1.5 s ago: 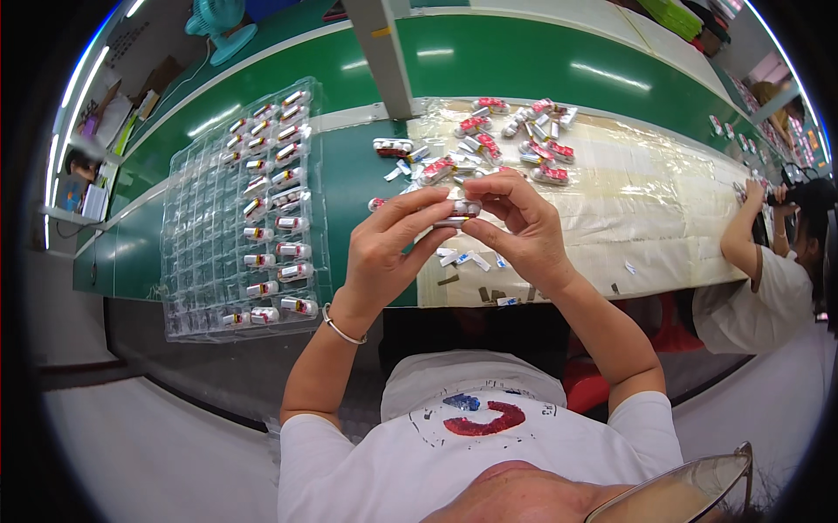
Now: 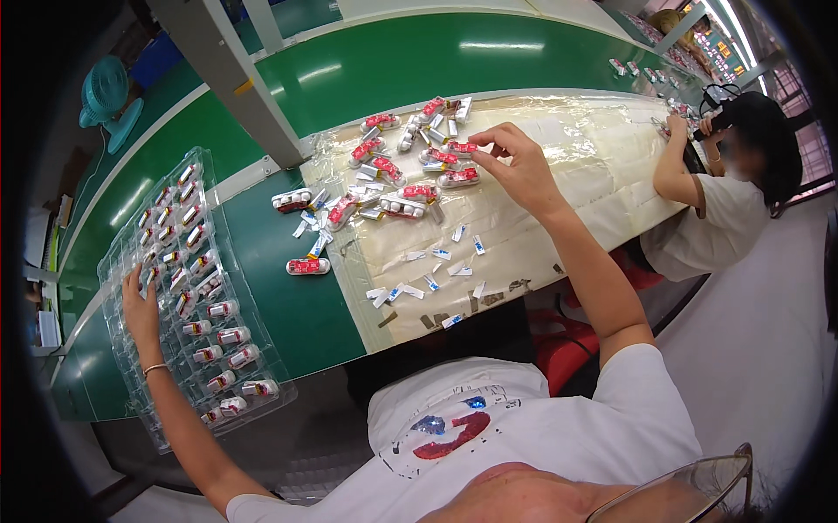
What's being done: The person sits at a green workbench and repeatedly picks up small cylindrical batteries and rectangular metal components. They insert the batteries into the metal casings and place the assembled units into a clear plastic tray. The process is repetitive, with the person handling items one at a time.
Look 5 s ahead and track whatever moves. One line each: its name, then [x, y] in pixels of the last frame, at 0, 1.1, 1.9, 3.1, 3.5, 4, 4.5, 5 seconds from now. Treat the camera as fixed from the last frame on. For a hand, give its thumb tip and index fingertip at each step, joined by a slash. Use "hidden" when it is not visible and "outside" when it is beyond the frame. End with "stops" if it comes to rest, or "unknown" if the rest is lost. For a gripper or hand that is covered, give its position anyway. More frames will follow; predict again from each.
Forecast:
white and red battery assembly: [462, 149] [413, 280] [395, 294] [397, 289] [392, 289] [424, 292] [401, 270] [398, 280]
left hand: [148, 283]/[138, 266] [383, 236]/[397, 226] [382, 249]/[388, 243] [378, 242]/[383, 239] [367, 247]/[376, 236] [386, 242]/[401, 230] [394, 263]/[381, 229] [396, 271]/[387, 237]
right hand: [475, 156]/[473, 140] [425, 239]/[417, 220] [416, 249]/[413, 241] [409, 236]/[417, 232] [447, 230]/[436, 227] [425, 234]/[410, 217] [421, 246]/[415, 222] [418, 271]/[400, 250]

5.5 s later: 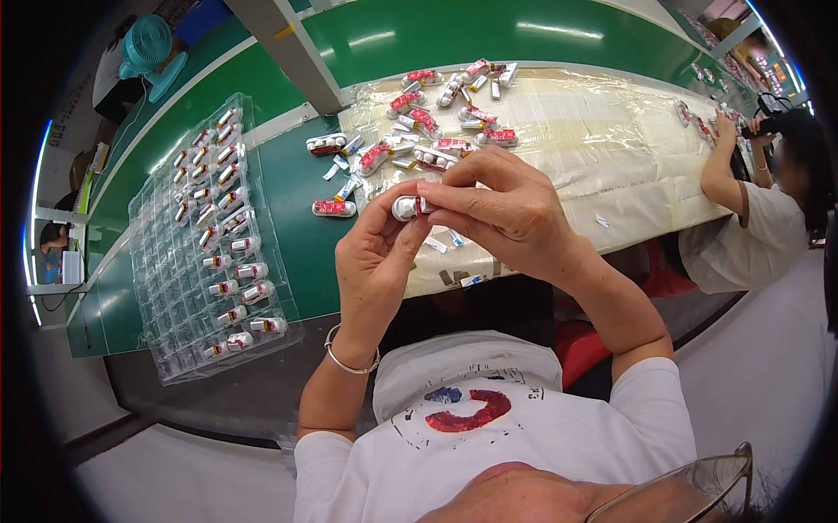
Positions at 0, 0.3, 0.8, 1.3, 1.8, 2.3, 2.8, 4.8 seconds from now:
white and red battery assembly: [411, 207] [415, 211] [422, 201] [433, 201] [423, 181] [268, 184] [178, 238] [181, 233]
white and red battery assembly: [498, 137] [498, 137] [498, 137] [498, 137] [498, 137] [498, 137] [497, 126] [402, 220]
left hand: [424, 219]/[416, 181] [426, 224]/[420, 185] [426, 214]/[422, 173] [411, 229]/[393, 178] [402, 202]/[397, 159] [272, 189]/[276, 177] [178, 236]/[178, 226] [387, 191]/[403, 186]
right hand: [437, 219]/[426, 195] [438, 228]/[429, 202] [439, 215]/[431, 187] [445, 225]/[433, 161] [437, 193]/[431, 154] [459, 146]/[446, 127] [504, 122]/[481, 118] [421, 183]/[407, 167]

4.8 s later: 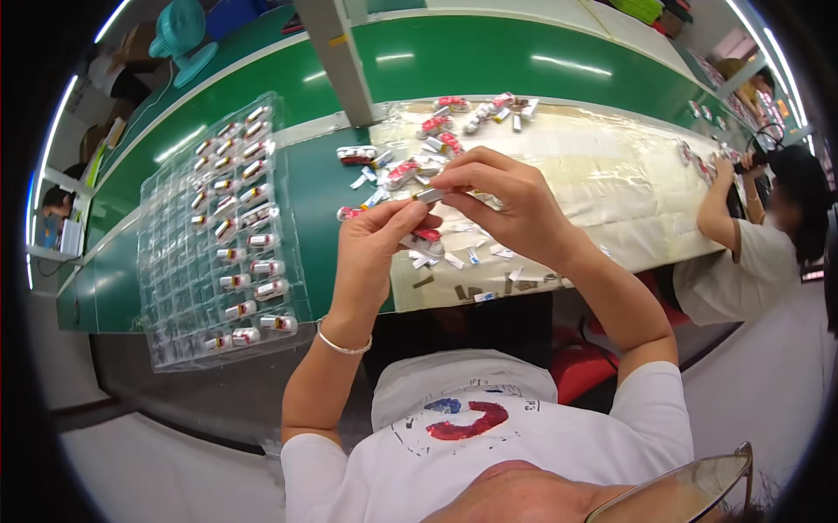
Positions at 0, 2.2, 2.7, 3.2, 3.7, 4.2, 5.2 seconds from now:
white and red battery assembly: [424, 235] [433, 239] [452, 207] [454, 207] [447, 211] [442, 215] [457, 202]
left hand: [416, 207]/[429, 204] [417, 206]/[430, 202] [417, 194]/[434, 173] [428, 208]/[438, 192] [445, 226]/[442, 196] [440, 231]/[432, 198] [426, 221]/[417, 194]
right hand: [450, 203]/[439, 186] [495, 201]/[481, 188] [467, 189]/[461, 170] [472, 211]/[471, 182] [470, 217]/[464, 193] [462, 228]/[453, 204] [453, 228]/[446, 182]

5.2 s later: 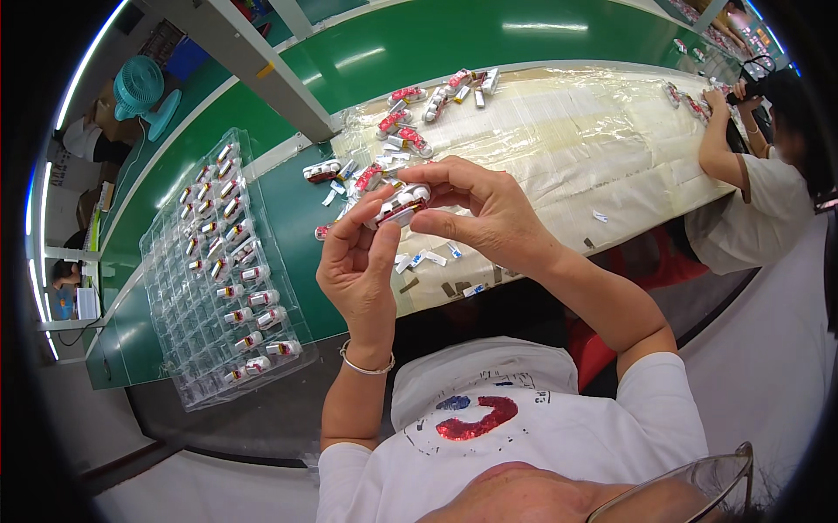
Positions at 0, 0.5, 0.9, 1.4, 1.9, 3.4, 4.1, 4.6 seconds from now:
white and red battery assembly: [401, 207] [388, 221] [203, 269] [200, 283] [196, 289] stops
white and red battery assembly: [419, 185] [419, 185] [419, 185] [440, 192] [431, 167] [393, 259] [411, 248] [404, 248]
left hand: [390, 226]/[374, 201] [415, 229]/[406, 204] [212, 269]/[204, 260] [202, 284]/[200, 274] [344, 239]/[343, 221] [400, 219]/[406, 207] [406, 216]/[411, 203] [402, 211]/[410, 200]
right hand: [416, 228]/[402, 181] [424, 206]/[415, 187] [482, 173]/[472, 139] [488, 179]/[476, 157] [450, 179]/[438, 151] [430, 220]/[436, 216] [432, 218]/[438, 210] [428, 204]/[436, 201]

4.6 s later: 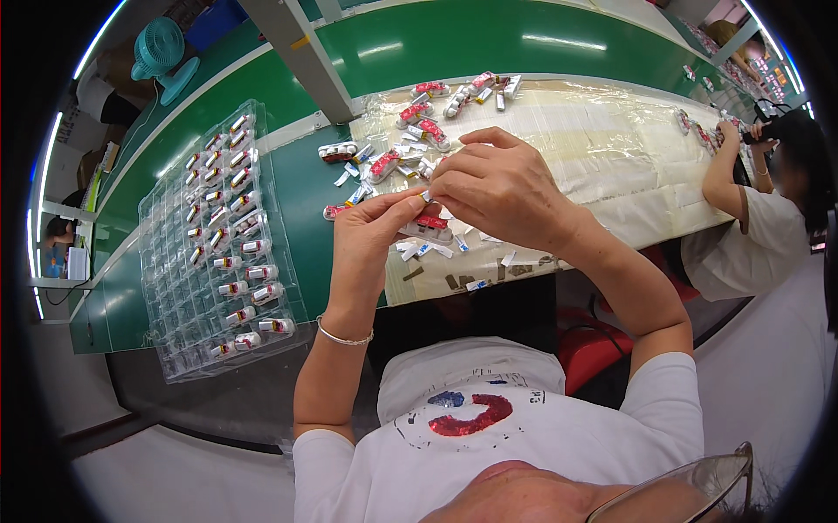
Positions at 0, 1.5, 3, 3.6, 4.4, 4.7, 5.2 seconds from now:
white and red battery assembly: [431, 226] [422, 213] [398, 215] [400, 213] [401, 210] [419, 204] [431, 204]
left hand: [416, 200]/[424, 190] [410, 217]/[422, 188] [413, 225]/[401, 188] [416, 226]/[405, 185] [404, 215]/[391, 173] [394, 220]/[379, 174] [401, 221]/[390, 179]
right hand: [444, 195]/[453, 192] [445, 217]/[435, 188] [435, 224]/[421, 198] [442, 226]/[422, 196] [432, 233]/[417, 199] [436, 233]/[426, 173] [433, 222]/[428, 180]

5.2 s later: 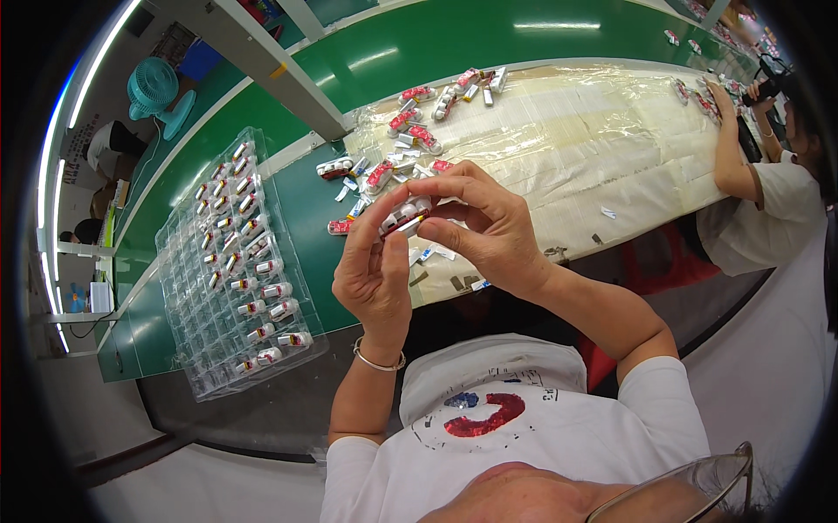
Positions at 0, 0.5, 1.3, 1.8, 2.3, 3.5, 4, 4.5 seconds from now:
white and red battery assembly: [406, 216] [399, 217] [282, 242] [220, 299] hidden [216, 304] stops
white and red battery assembly: hidden hidden hidden [458, 165] [454, 172] [417, 244] stops
left hand: [392, 231]/[377, 192] [405, 234]/[391, 206] [300, 246]/[294, 226] [222, 303]/[221, 292] [218, 291]/[210, 275] [408, 205]/[424, 200] [412, 212]/[417, 209] [415, 209]/[417, 206]
right hand: [422, 230]/[412, 189] [418, 221]/[407, 189] [418, 199]/[396, 167] [460, 151]/[450, 134] [457, 169]/[464, 146] [449, 204]/[429, 192] [442, 216]/[451, 214] [444, 216]/[449, 212]

